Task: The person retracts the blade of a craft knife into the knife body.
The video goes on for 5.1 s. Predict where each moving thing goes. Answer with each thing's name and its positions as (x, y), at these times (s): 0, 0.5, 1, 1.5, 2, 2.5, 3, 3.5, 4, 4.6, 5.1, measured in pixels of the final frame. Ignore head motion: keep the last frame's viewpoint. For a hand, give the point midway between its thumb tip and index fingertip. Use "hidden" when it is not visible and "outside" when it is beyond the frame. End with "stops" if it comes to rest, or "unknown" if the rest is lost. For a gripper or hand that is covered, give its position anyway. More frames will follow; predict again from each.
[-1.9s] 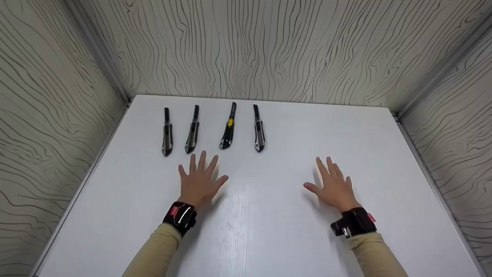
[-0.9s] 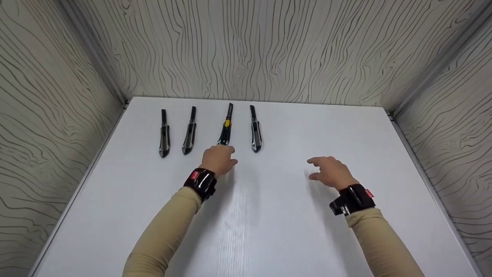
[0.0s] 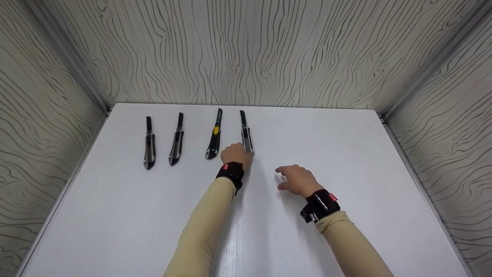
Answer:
silver and black craft knife: (247, 138) (247, 138) (247, 138) (251, 136) (255, 148) (264, 165) (264, 168) (263, 169) stops
left hand: (254, 162) (256, 159) (253, 159) (254, 158) (257, 172) (266, 187) (268, 191) (269, 191) (269, 195) stops
right hand: (283, 186) (284, 185) (284, 186) (283, 185) (278, 175) (271, 166) (269, 167) (269, 168) (269, 168) stops

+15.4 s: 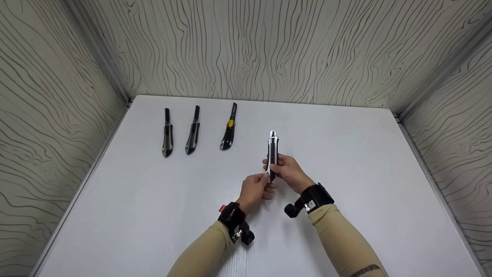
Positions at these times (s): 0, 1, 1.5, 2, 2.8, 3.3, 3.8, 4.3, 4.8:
silver and black craft knife: (272, 157) (273, 160) (275, 161) (281, 163) (316, 164) (333, 168) (335, 169) stops
left hand: (277, 184) (279, 187) (281, 188) (288, 190) (320, 188) (334, 193) (325, 191) (313, 187) (281, 173)
right hand: (275, 168) (276, 172) (280, 173) (287, 175) (323, 176) (340, 179) (343, 179) (344, 180) (335, 169)

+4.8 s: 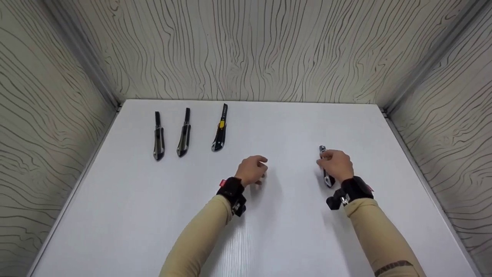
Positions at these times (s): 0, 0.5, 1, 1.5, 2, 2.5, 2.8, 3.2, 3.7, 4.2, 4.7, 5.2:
black craft knife with yellow slider: (221, 131) (221, 131) (221, 131) (221, 129) (221, 129) (220, 129) (220, 130) (221, 131) (220, 130) (223, 128) (241, 142) (265, 155)
left hand: (273, 171) (230, 160) (220, 152) (225, 150) (226, 151) (225, 152) (226, 153) (225, 154) (225, 153) (229, 152) (244, 167) (267, 179)
right hand: (325, 165) (275, 166) (266, 169) (263, 169) (264, 170) (265, 172) (265, 172) (264, 173) (266, 173) (267, 173) (271, 170) (274, 161)

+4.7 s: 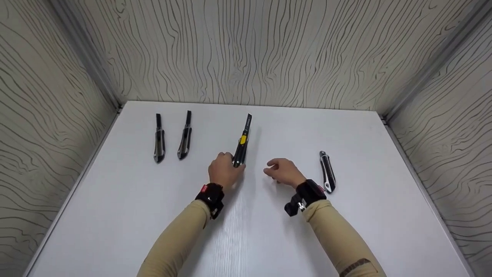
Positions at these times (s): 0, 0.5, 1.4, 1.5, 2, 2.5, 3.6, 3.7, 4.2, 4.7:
black craft knife with yellow slider: (242, 146) (267, 159) (273, 162) (274, 163) (272, 165) stops
left hand: (245, 171) (268, 183) (274, 187) (273, 185) (275, 189) (277, 191) (275, 194) stops
right hand: (272, 174) (276, 165) (277, 166) (277, 165) (275, 165) (277, 161) (273, 163) stops

